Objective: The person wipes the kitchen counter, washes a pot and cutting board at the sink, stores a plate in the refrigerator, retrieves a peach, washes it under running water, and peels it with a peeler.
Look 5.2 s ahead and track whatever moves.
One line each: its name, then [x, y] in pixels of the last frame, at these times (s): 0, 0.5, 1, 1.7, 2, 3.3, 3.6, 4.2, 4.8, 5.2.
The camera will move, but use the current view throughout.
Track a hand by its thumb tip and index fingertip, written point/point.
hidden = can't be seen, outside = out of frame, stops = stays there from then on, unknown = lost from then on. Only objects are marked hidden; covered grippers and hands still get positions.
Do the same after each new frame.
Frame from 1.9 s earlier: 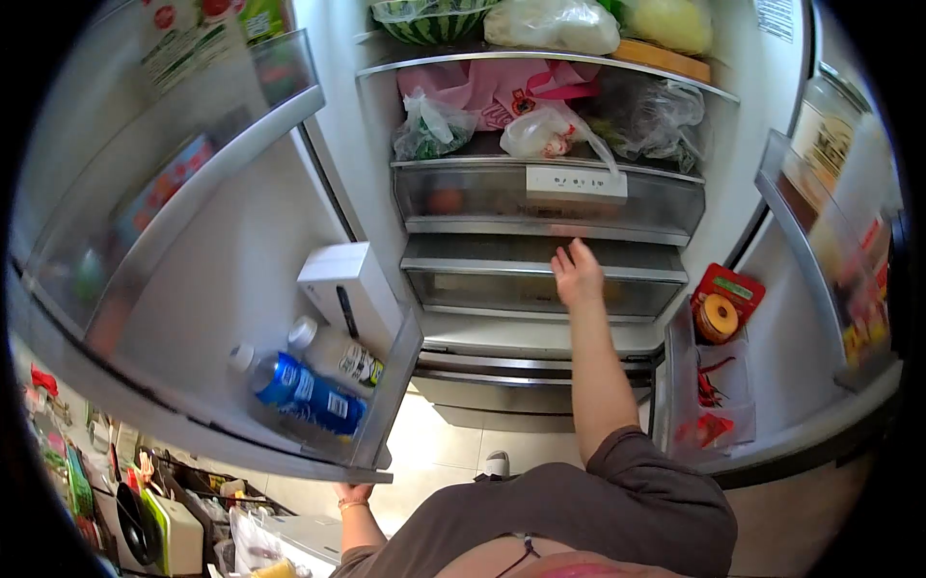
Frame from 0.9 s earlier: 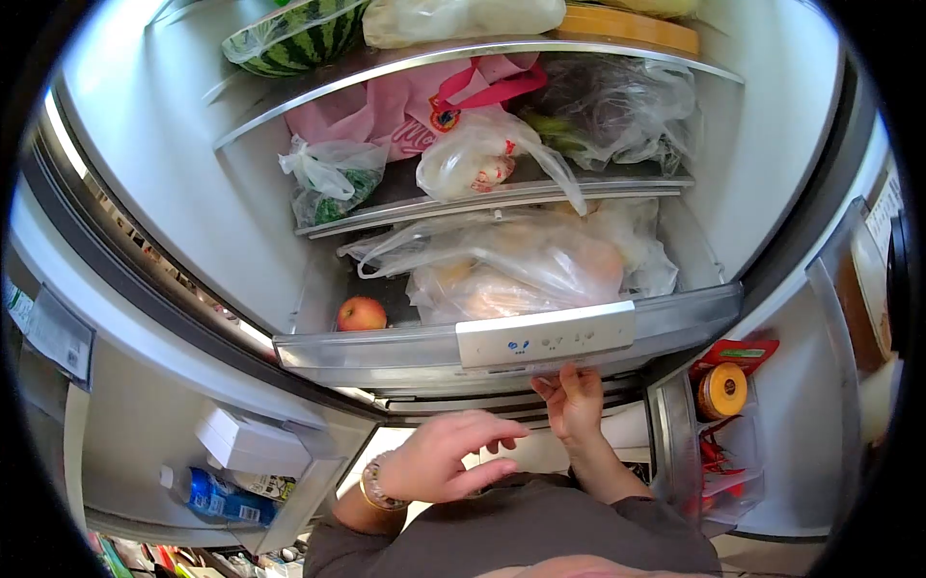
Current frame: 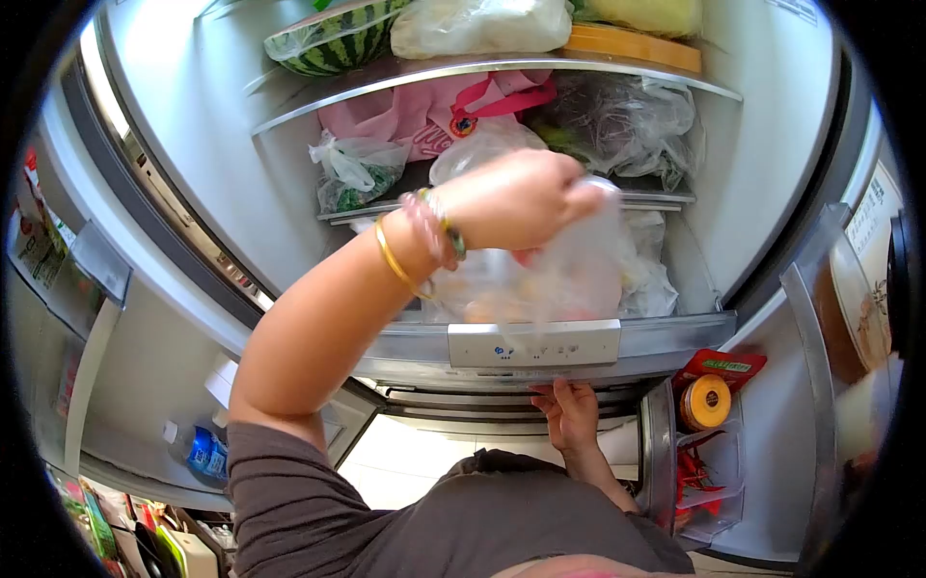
clear refrigerator drawer: [514, 344] [513, 342] [515, 342] [433, 341] stops
clear plastic bag of fruit: [535, 267] [563, 260] [550, 256] [527, 240] [494, 273] [448, 275] [457, 266] [448, 248] [477, 265] [472, 265]
left hand: [594, 211]/[571, 208] [513, 277]/[515, 267] [523, 305]/[522, 291] [513, 303]/[504, 256] [517, 394]/[531, 353] [434, 369]/[455, 328] [440, 364]/[448, 320] [466, 358]/[447, 299] [456, 353]/[452, 313] [451, 356]/[462, 304]
right hand: [560, 379]/[552, 372] [560, 381]/[551, 377] [560, 381]/[552, 381] [658, 438]/[671, 411] [525, 404]/[521, 382] [520, 269]/[520, 266] [532, 289]/[522, 282] [504, 319]/[467, 319] [536, 286]/[539, 276] [544, 293]/[520, 269]

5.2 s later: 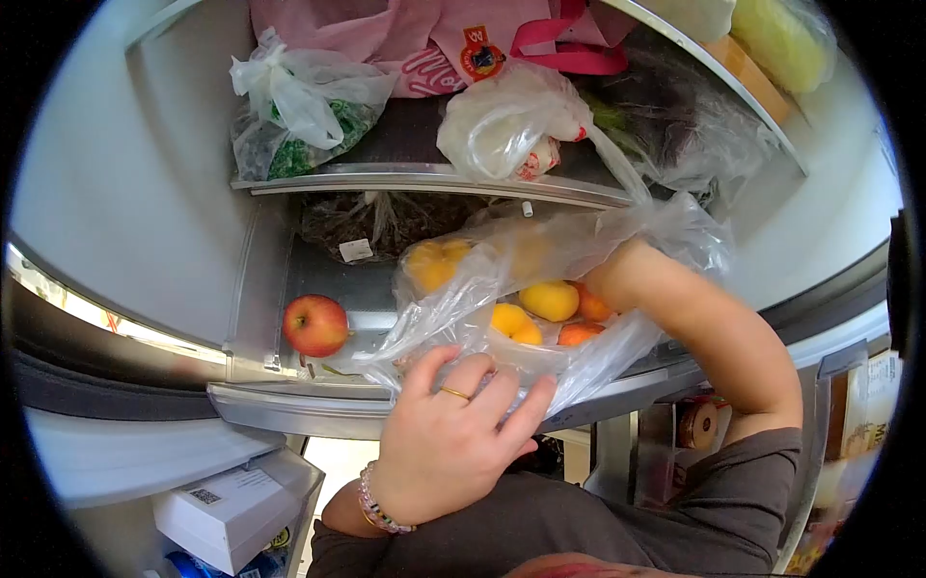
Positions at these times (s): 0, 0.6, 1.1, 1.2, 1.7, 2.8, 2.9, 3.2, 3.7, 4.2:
refrigerator door with jars and yellow box: [828, 455] [828, 455] [828, 455] [828, 455] [828, 455] [828, 455] [828, 455] [828, 455] [828, 455] [764, 530]
clear refrigerator drawer: [456, 405] [456, 405] [456, 405] [456, 405] [456, 405] [535, 450] [538, 446] [544, 376] [588, 465] [588, 465]
clear plastic bag of fruit: [521, 301] [537, 312] [608, 462] [599, 477] hidden hidden hidden hidden hidden hidden
large peach: [593, 301] [604, 307] [589, 285] [639, 342] hidden outside outside outside outside [743, 571]
left hand: [529, 446]/[547, 386] [543, 438]/[556, 378] [470, 338]/[453, 325] [393, 306]/[374, 282] [654, 394]/[712, 363] [590, 453]/[587, 432] [584, 441]/[596, 417] [578, 363]/[568, 346] unknown
right hand: [565, 308]/[535, 274] [561, 309]/[523, 267] [606, 341]/[597, 277] [669, 415]/[664, 273] unknown

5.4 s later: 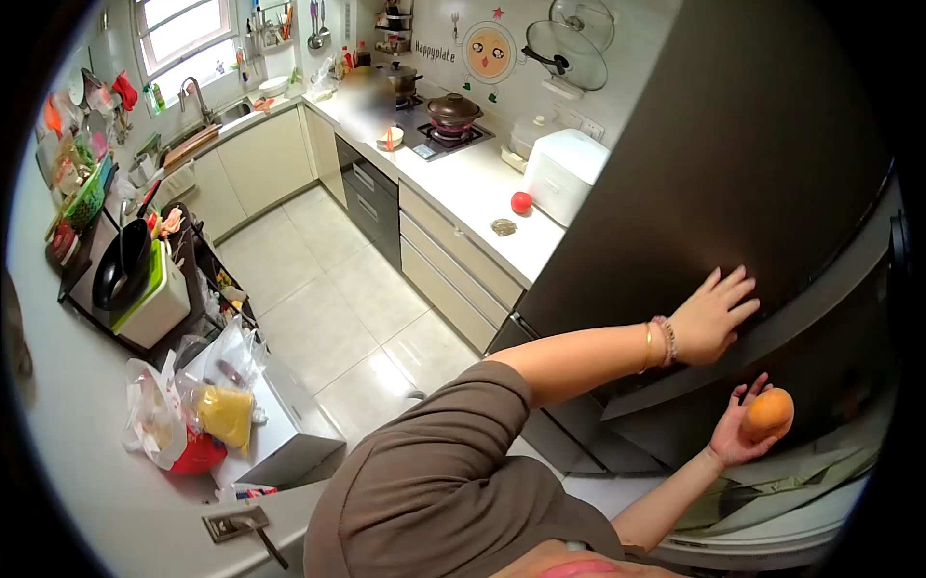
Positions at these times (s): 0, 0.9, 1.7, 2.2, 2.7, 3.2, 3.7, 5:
refrigerator door with drink bottles and white box: [709, 188] [526, 96] hidden hidden hidden hidden hidden hidden
refrigerator door with jars and yellow box: [803, 397] [505, 137] hidden hidden hidden hidden hidden hidden
large peach: [767, 415] [346, 132] [238, 101] [200, 115] [165, 140] [189, 111] [221, 114] hidden
left hand: [728, 340]/[751, 302] [330, 162]/[331, 151] [238, 112]/[242, 113] [195, 121]/[198, 123] [161, 142]/[163, 146] [187, 117]/[190, 120] [208, 113]/[206, 119] [192, 119]/[193, 121]
right hand: [774, 442]/[779, 392] [356, 142]/[349, 150] [243, 106]/[242, 114] [229, 103]/[229, 109] [219, 116]/[222, 119] [213, 107]/[215, 110] [225, 118]/[226, 122] [205, 120]/[206, 117]

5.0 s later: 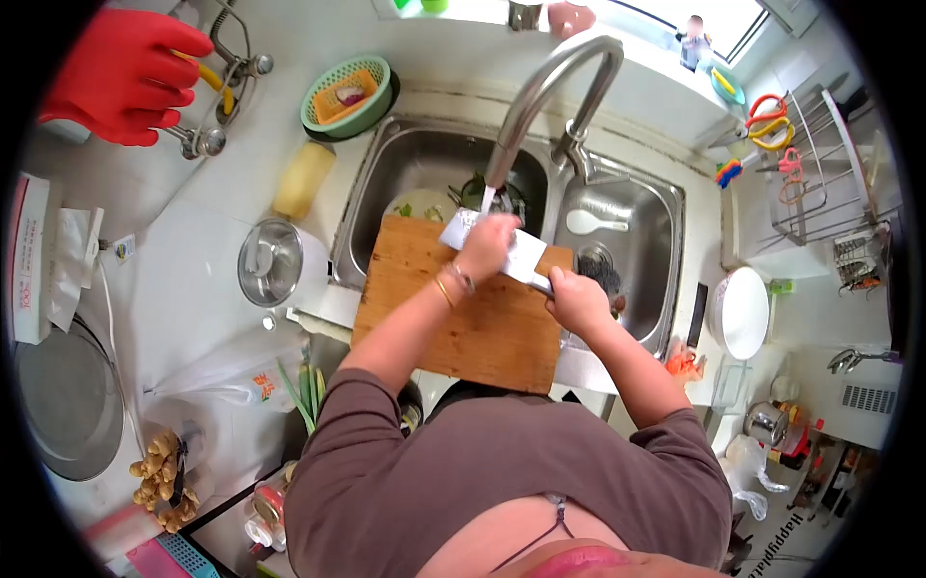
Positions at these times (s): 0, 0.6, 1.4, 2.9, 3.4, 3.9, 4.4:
steel cleaver: [503, 250] [476, 208] [502, 233] [386, 187] [489, 197] [706, 217] hidden
left hand: [512, 223]/[516, 221] [445, 185]/[430, 164] [498, 193]/[477, 164] [368, 186]/[365, 180] [457, 196]/[463, 192] [528, 178]/[537, 179] [631, 156]/[631, 172]
right hand: [550, 299]/[557, 285] [533, 246]/[535, 233] [534, 262]/[527, 270] [459, 196]/[459, 193] [557, 236]/[560, 228] [750, 260]/[755, 244] unknown

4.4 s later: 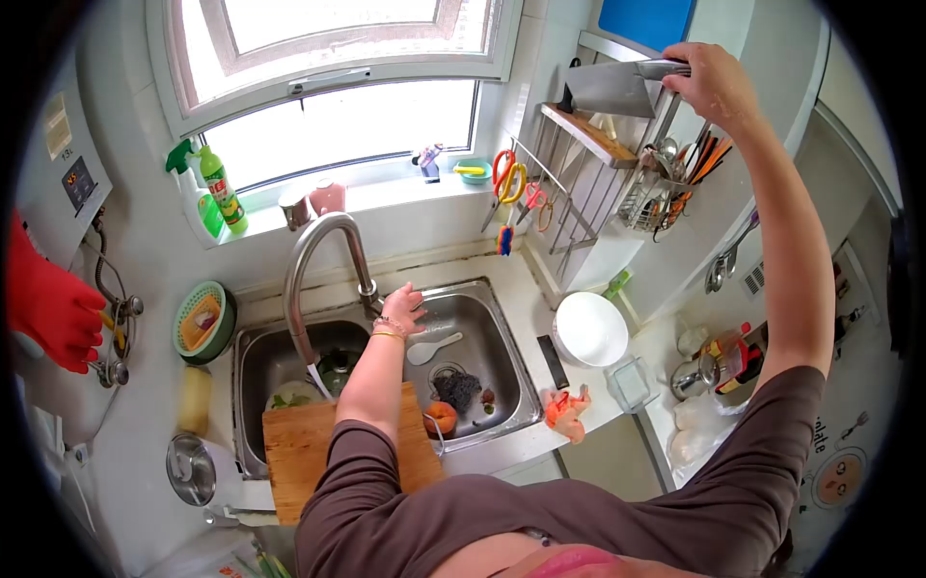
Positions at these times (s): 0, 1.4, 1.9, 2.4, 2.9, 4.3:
wooden cutting board: [347, 455] [355, 458] [366, 410] [362, 389] [356, 399] [336, 394]
left hand: [409, 284]/[421, 294] [276, 428]/[267, 433] [284, 388]/[286, 386] [299, 378]/[299, 372] [283, 381]/[281, 372] [267, 399]/[266, 390]
right hand: [671, 81]/[670, 62] [428, 375]/[432, 370] [430, 365]/[435, 360] [406, 351]/[420, 335] [416, 350]/[433, 337] [366, 367]/[388, 344]

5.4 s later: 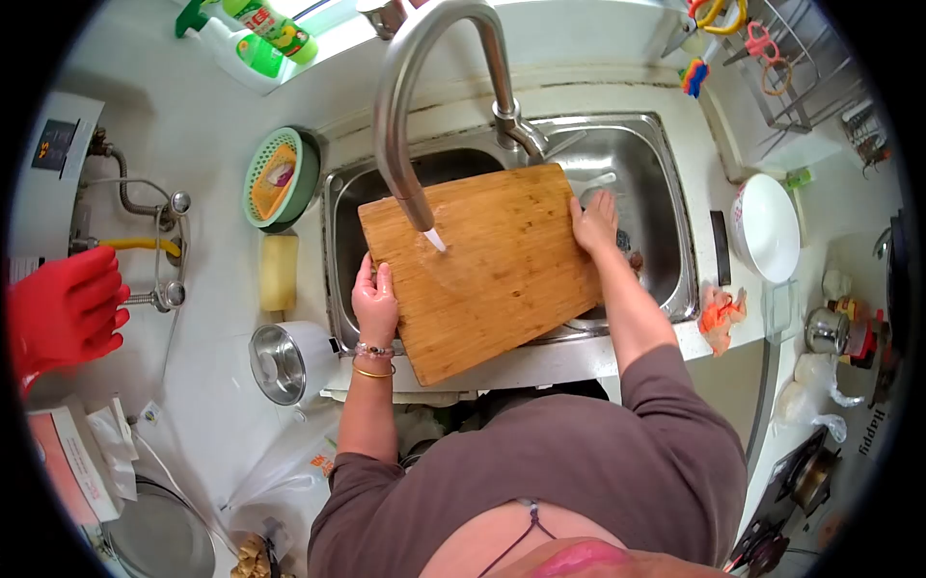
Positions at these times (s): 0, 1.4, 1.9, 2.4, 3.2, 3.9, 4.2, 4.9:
wooden cutting board: [482, 267] [472, 259] [477, 273] [493, 291] [499, 299] [502, 327] [513, 312] [517, 315]
orange dishcloth: [721, 316] [721, 316] [721, 316] [721, 316] [675, 298] [565, 212] [530, 273] [586, 327]
left hand: [386, 265]/[381, 249] [362, 263]/[371, 259] [400, 308]/[390, 281] [412, 321]/[402, 301] [422, 331]/[413, 310] [436, 360]/[418, 339] [420, 346]/[419, 331] [432, 338]/[433, 329]
right hand: [561, 201]/[588, 186] [600, 244]/[618, 231] [579, 218]/[590, 215] [620, 198]/[620, 181] [690, 278]/[668, 274] [555, 214]/[555, 206] [536, 292]/[526, 276] [594, 338]/[586, 322]

